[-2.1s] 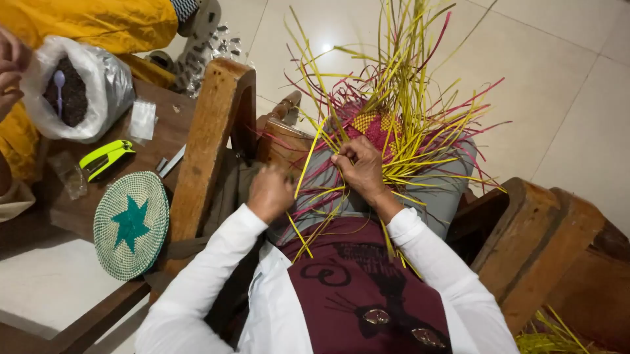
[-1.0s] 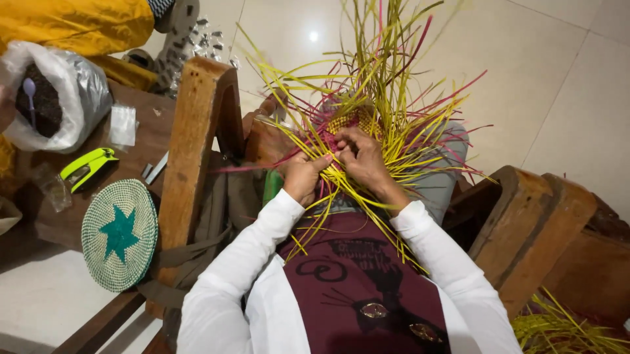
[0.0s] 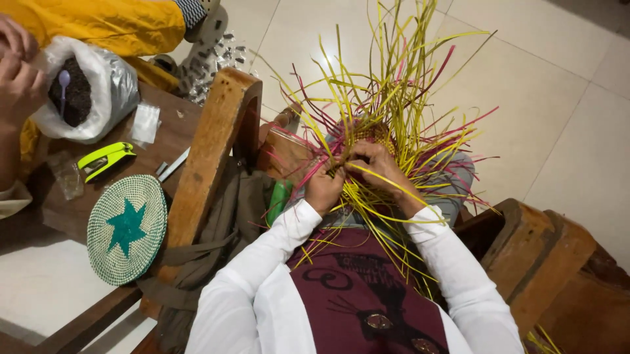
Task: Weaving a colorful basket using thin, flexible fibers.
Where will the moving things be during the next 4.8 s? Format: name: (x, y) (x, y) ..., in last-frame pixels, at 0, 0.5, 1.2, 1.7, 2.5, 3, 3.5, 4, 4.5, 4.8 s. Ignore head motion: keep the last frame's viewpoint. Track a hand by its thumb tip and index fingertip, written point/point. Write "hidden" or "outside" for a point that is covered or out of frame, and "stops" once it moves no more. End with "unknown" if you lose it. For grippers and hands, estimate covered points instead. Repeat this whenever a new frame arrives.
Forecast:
left hand: (347, 172)/(343, 166) (345, 161)/(345, 154) (352, 161)/(349, 158) (340, 172)/(330, 175) (349, 150)/(341, 158) (285, 192)/(283, 193) (324, 169)/(326, 167) (329, 171)/(331, 170) (332, 171)/(337, 169) (333, 169)/(337, 167)
right hand: (345, 167)/(347, 167) (347, 163)/(345, 160) (303, 224)/(300, 217) (337, 175)/(339, 148) (344, 147)/(350, 141) (344, 152)/(348, 146) (347, 152)/(351, 146) (357, 173)/(348, 148) (330, 171)/(324, 164) (355, 187)/(333, 169)

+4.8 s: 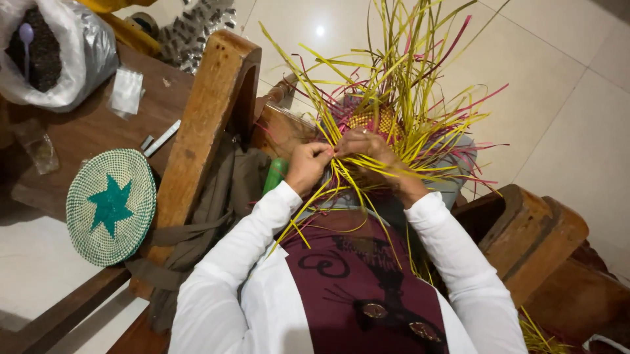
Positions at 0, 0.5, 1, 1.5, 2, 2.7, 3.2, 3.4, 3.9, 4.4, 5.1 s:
left hand: (330, 154)/(334, 152) (333, 153)/(336, 153) (333, 155)/(339, 154) (335, 155)/(335, 151) (339, 148)/(338, 151) (332, 144)/(336, 148) (334, 151)/(336, 158) (333, 151)/(334, 154) (341, 157)/(341, 157) (339, 154)/(333, 151) (345, 155)/(339, 146)
right hand: (357, 175)/(333, 155) (337, 152)/(332, 148) (335, 150)/(332, 141) (341, 159)/(334, 152) (341, 157)/(336, 163) (352, 160)/(344, 158) (349, 157)/(343, 159) (353, 156)/(349, 162) (352, 145)/(348, 136) (357, 173)/(345, 174) (346, 153)/(343, 146)

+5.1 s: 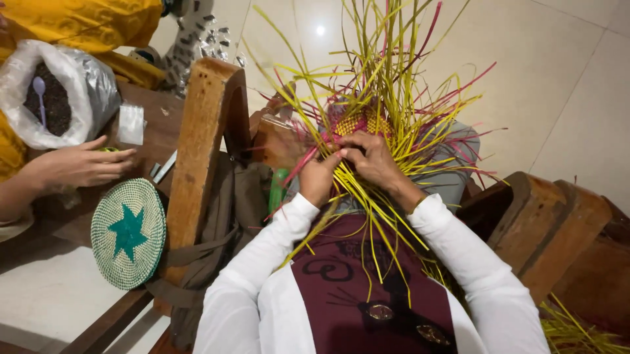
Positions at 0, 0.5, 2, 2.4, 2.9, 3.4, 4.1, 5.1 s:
left hand: (342, 154)/(336, 146) (342, 153)/(338, 144) (318, 153)/(326, 154) (322, 159)/(326, 155) (322, 154)/(327, 155) (326, 157)/(330, 157) (328, 148)/(331, 155) (334, 148)/(338, 142)
right hand: (342, 152)/(337, 146) (305, 208)/(309, 209) (329, 159)/(326, 158) (323, 156)/(324, 148) (331, 159)/(335, 159) (325, 154)/(329, 153) (339, 154)/(338, 155) (342, 141)/(335, 127)

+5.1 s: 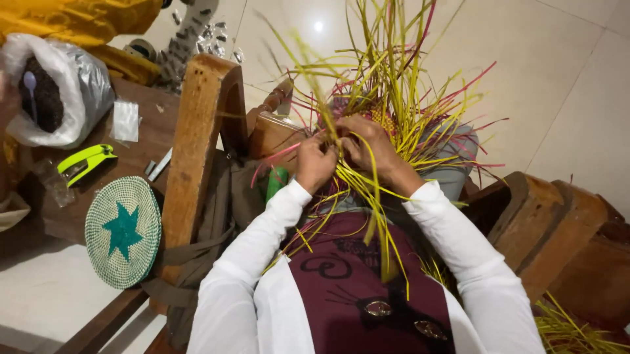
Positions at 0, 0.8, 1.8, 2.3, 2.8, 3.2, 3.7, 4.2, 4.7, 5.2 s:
left hand: (335, 147)/(338, 141) (342, 144)/(335, 147) (338, 148)/(329, 144) (330, 141)/(327, 147) (329, 148)/(313, 138) (324, 148)/(322, 154) (331, 150)/(325, 148) (324, 137)/(322, 142) (332, 139)/(331, 129) (317, 164)/(317, 162)
right hand: (342, 141)/(336, 126) (338, 173)/(344, 164) (343, 136)/(335, 134) (336, 143)/(337, 141) (303, 220)/(296, 214) (341, 151)/(334, 126) (340, 149)/(335, 128) (333, 144)/(336, 132) (335, 147)/(331, 142) (330, 147)/(335, 140)

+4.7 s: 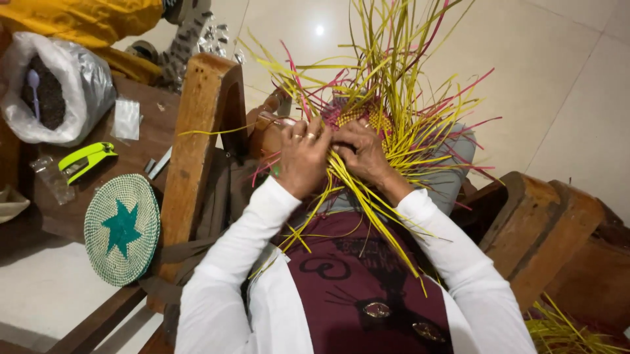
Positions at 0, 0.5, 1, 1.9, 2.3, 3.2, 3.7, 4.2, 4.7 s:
left hand: (330, 139)/(330, 129) (316, 164)/(316, 162) (334, 130)/(332, 127) (332, 109)/(328, 101) (330, 139)/(317, 143) (344, 134)/(338, 133) (322, 143)/(325, 144) (320, 146)/(324, 145) (327, 147)/(329, 145)
right hand: (334, 147)/(330, 143) (328, 147)/(334, 141) (345, 141)/(350, 114) (342, 145)/(349, 117) (341, 145)/(347, 118) (341, 145)/(348, 119) (341, 148)/(340, 128) (324, 145)/(322, 138) (330, 138)/(325, 137)

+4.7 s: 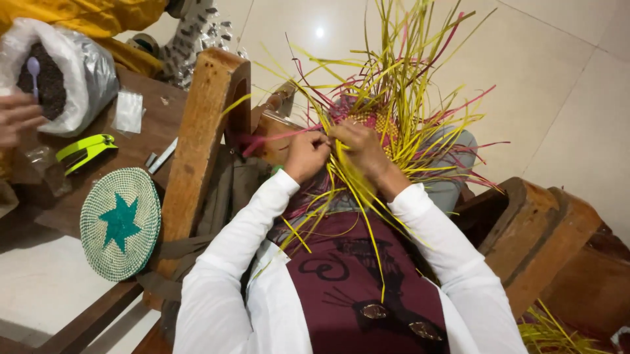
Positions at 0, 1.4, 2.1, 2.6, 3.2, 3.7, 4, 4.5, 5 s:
left hand: (328, 147)/(330, 145) (335, 141)/(335, 144) (340, 142)/(337, 143) (339, 142)/(341, 142) (327, 143)/(329, 138) (344, 146)/(335, 133) (339, 145)/(341, 144) (354, 146)/(342, 147) (337, 150)/(344, 137)
right hand: (333, 139)/(328, 137) (343, 144)/(340, 146) (341, 135)/(338, 132) (347, 133)/(346, 131) (348, 147)/(346, 143) (357, 142)/(353, 138) (348, 157)/(349, 165) (350, 147)/(346, 141) (347, 142)/(344, 138)

